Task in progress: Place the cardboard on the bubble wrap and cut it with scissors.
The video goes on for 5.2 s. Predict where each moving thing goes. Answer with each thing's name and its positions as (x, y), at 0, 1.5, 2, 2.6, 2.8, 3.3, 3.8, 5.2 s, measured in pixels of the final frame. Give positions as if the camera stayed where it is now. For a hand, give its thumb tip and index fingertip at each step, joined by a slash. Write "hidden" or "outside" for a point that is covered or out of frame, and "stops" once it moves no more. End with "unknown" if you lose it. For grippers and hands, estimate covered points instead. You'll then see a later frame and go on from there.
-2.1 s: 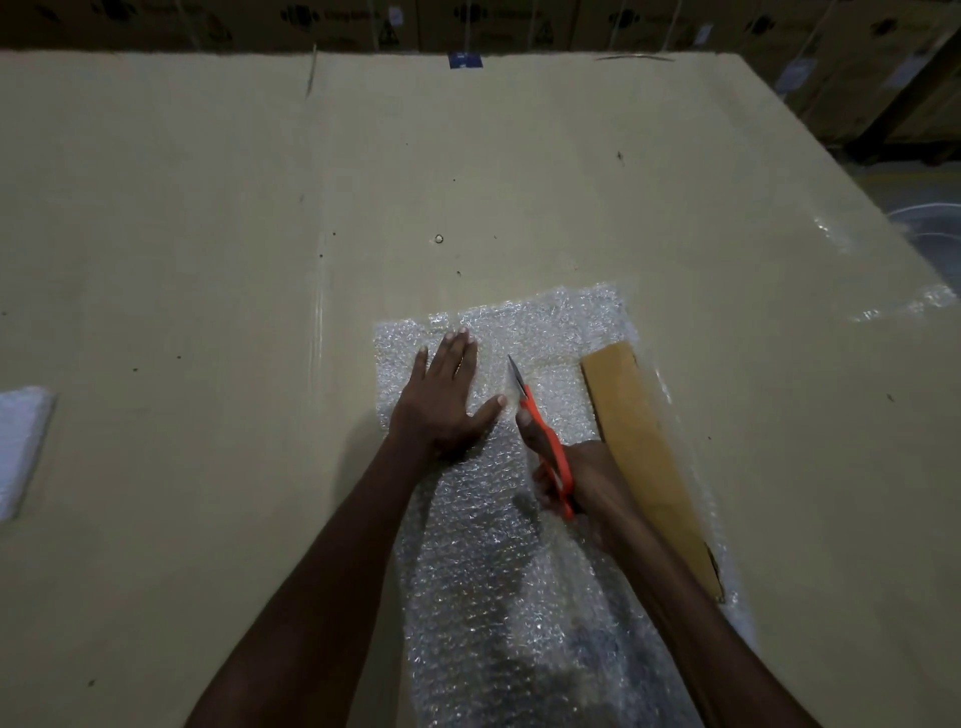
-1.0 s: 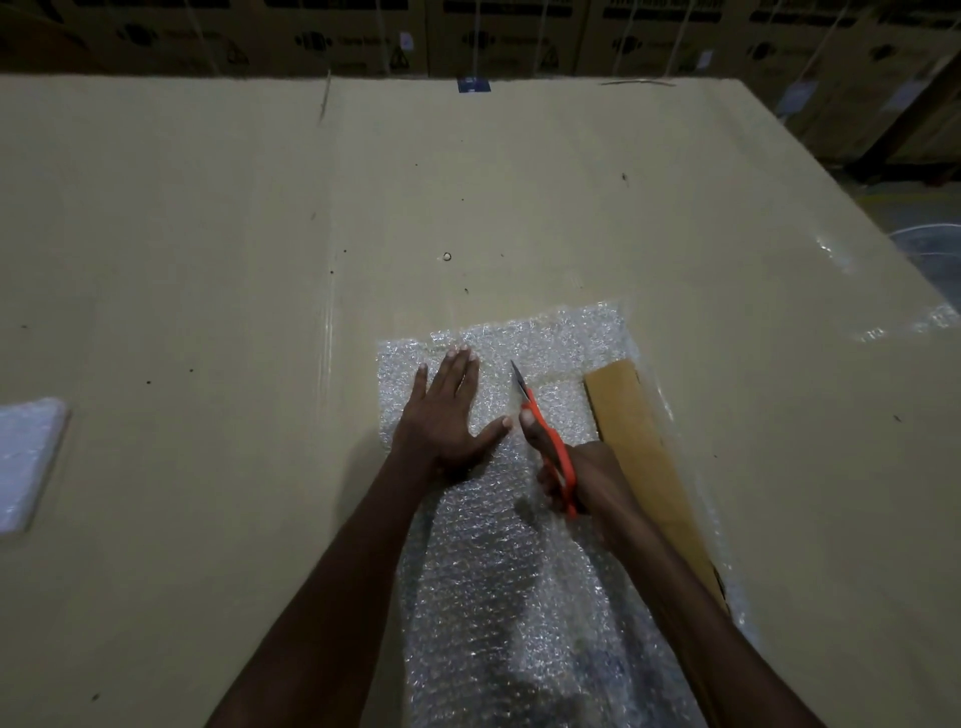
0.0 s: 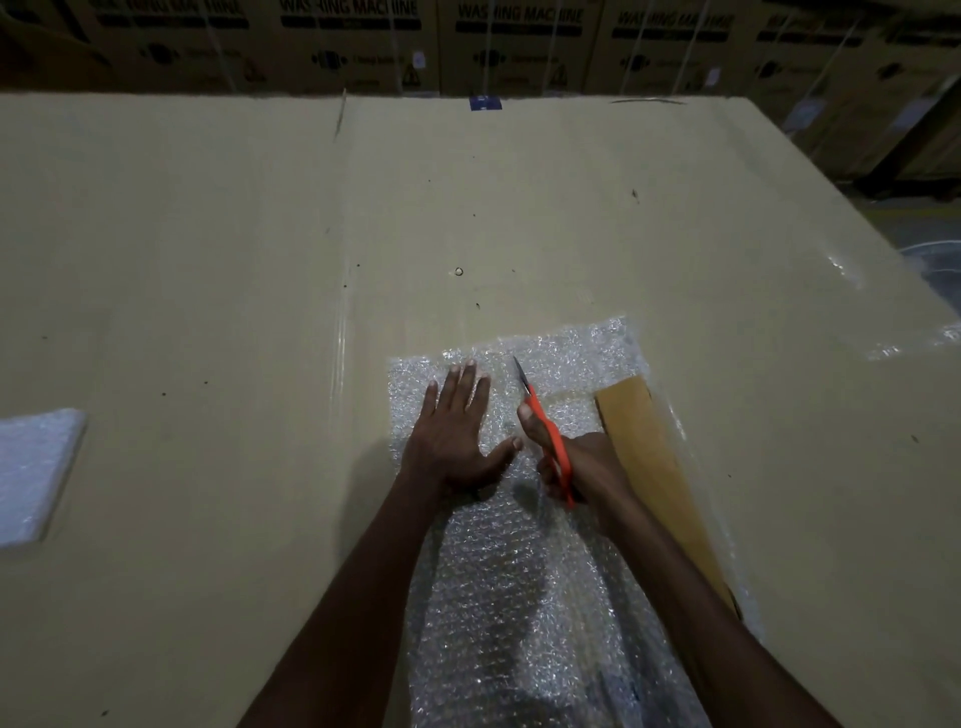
orange-handled scissors: (547, 425) (541, 411) (540, 404) (535, 395) (535, 393) (535, 389) (538, 396) (542, 453)
bubble wrap piece: (475, 543) (475, 543) (475, 543) (475, 543) (475, 543) (475, 543) (475, 543) (473, 676)
left hand: (515, 437)/(482, 372) (513, 440)/(477, 377) (513, 442)/(476, 380) (512, 443)/(475, 382) (512, 443)/(476, 383) (511, 445)/(474, 383) (511, 446)/(474, 382) (477, 531)/(451, 485)
right hand: (518, 406)/(535, 461) (518, 386)/(527, 445) (516, 388)/(539, 441) (510, 379)/(526, 432) (509, 375)/(527, 427) (510, 373)/(519, 426) (513, 383)/(533, 433) (547, 488)/(568, 491)

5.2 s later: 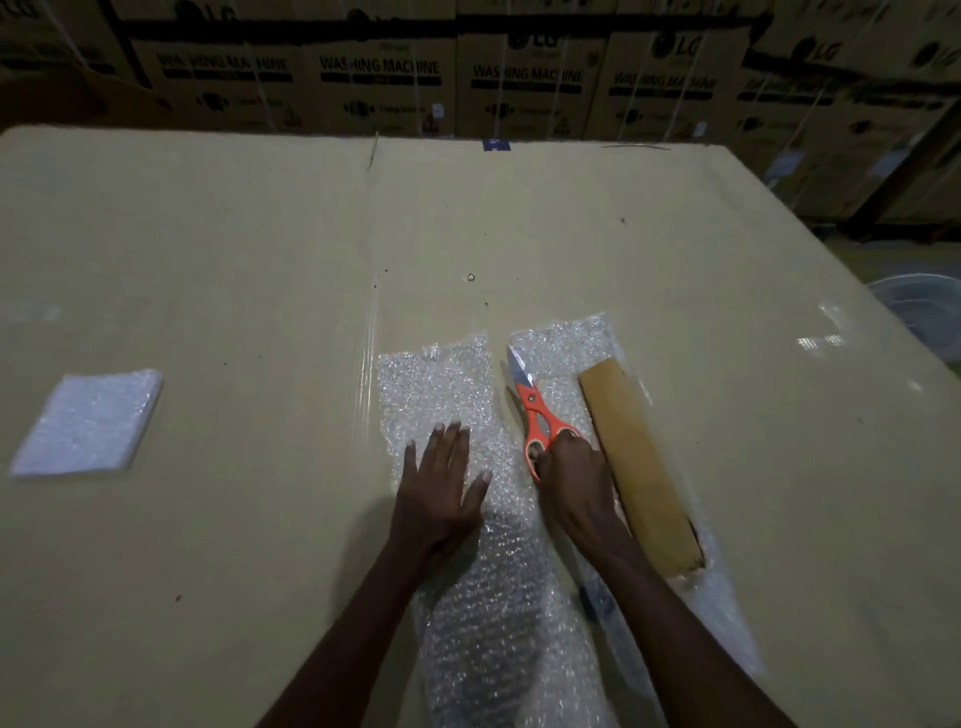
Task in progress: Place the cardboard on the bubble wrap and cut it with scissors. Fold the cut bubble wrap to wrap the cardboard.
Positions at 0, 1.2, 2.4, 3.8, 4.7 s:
orange-handled scissors: (538, 416) (543, 435) stops
bubble wrap piece: (480, 533) (390, 540) (181, 601) (241, 459) (259, 413)
left hand: (483, 471)/(462, 438) (376, 561)/(361, 514) outside/(209, 677) (222, 404)/(224, 402) (263, 398)/(268, 378)
right hand: (542, 440)/(559, 447) (385, 567)/(424, 491) (262, 718)/(276, 704) (325, 400)/(325, 397) (301, 392)/(311, 382)

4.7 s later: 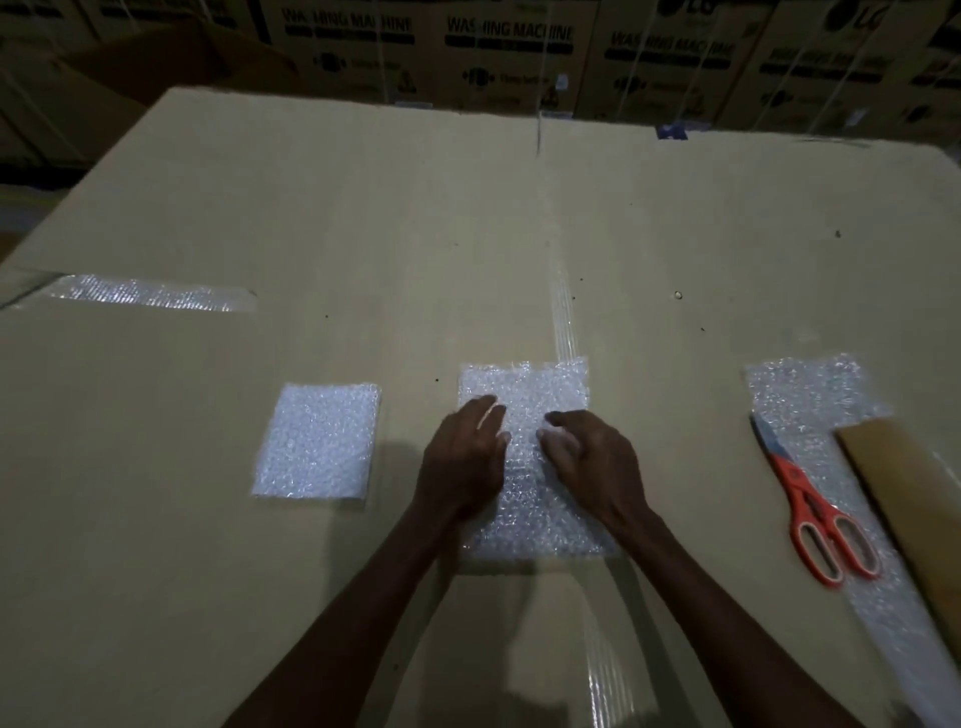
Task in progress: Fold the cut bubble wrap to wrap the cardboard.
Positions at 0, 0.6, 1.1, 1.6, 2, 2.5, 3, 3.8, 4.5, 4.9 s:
bubble wrap piece: (524, 459) (522, 463) (532, 467) (542, 466) (539, 429) (540, 421) (554, 444) (553, 442) (577, 443) (455, 464)
left hand: (501, 432)/(496, 406) (497, 469)/(491, 426) (520, 570)/(517, 522) (510, 500)/(511, 480) (493, 409)/(488, 375) (497, 413)/(493, 386) (538, 475)/(505, 464) (524, 457)/(511, 429) (545, 436)/(530, 447) (415, 450)/(397, 450)
right hand: (547, 431)/(548, 417) (529, 472)/(537, 427) (561, 560)/(560, 539) (595, 499)/(591, 488) (572, 407)/(570, 388) (536, 433)/(550, 416) (548, 452)/(548, 416) (578, 443)/(583, 437) (606, 443)/(611, 429) (501, 458)/(501, 445)

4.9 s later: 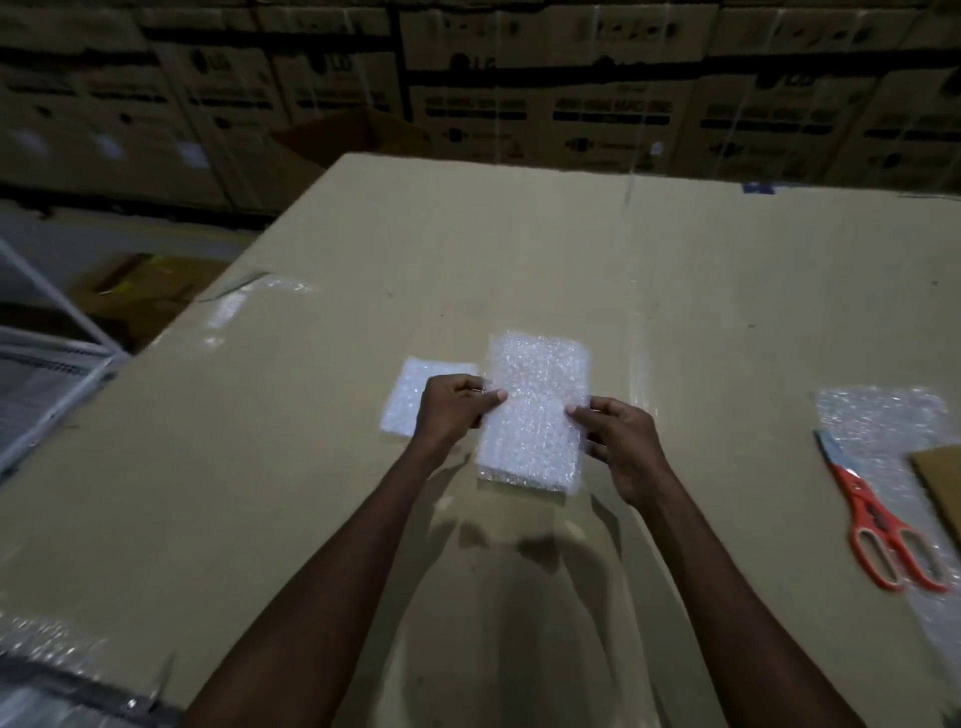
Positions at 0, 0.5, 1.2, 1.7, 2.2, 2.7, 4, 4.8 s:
orange-handled scissors: (872, 515) (872, 515) (872, 515) (872, 515) (872, 515) (872, 515) (872, 515) (854, 496)
brown cardboard strip: (943, 488) (943, 488) (943, 488) (943, 488) (943, 488) (943, 488) (943, 488) outside
bubble wrap piece: (533, 411) (430, 389) (430, 385) (445, 372) (429, 400) stops
folded bubble wrap pad: (411, 395) (411, 395) (424, 405) (442, 380) (425, 413) hidden hidden hidden
left hand: (504, 398)/(490, 397) (409, 380)/(397, 379) (407, 379)/(401, 372) (424, 378)/(420, 359) (407, 398)/(387, 362) (418, 409)/(424, 392) (777, 521)/(775, 476) (899, 573)/(875, 531)
right hand: (569, 412)/(570, 407) (452, 390)/(466, 394) (448, 389)/(455, 378) (461, 388)/(475, 376) (450, 401)/(485, 389) (438, 408)/(456, 375) (865, 531)/(868, 488) outside

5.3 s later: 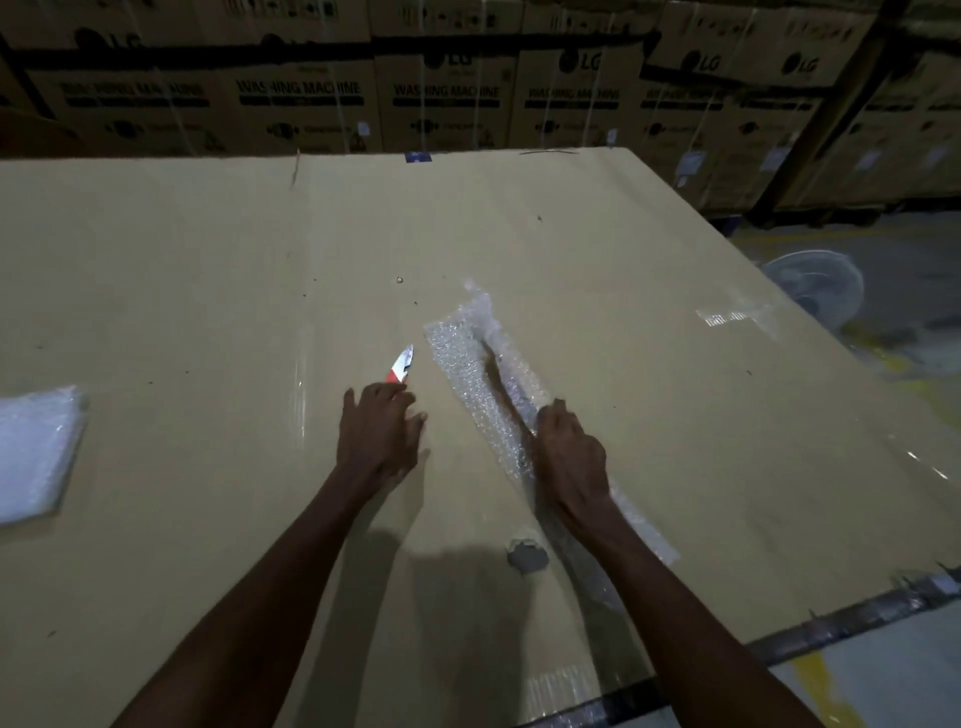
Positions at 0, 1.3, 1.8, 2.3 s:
orange-handled scissors: (392, 384) (376, 410) stops
brown cardboard strip: (535, 425) (526, 386) (327, 352) (288, 353)
bubble wrap sheet: (518, 428) (529, 389) (338, 363) (299, 363)
left hand: (416, 417)/(408, 409) (479, 403)/(491, 365) (312, 379)/(294, 325) (275, 372)/(264, 329)
right hand: (557, 458)/(553, 435) (570, 421)/(562, 388) (386, 374)/(366, 336) (332, 367)/(330, 344)

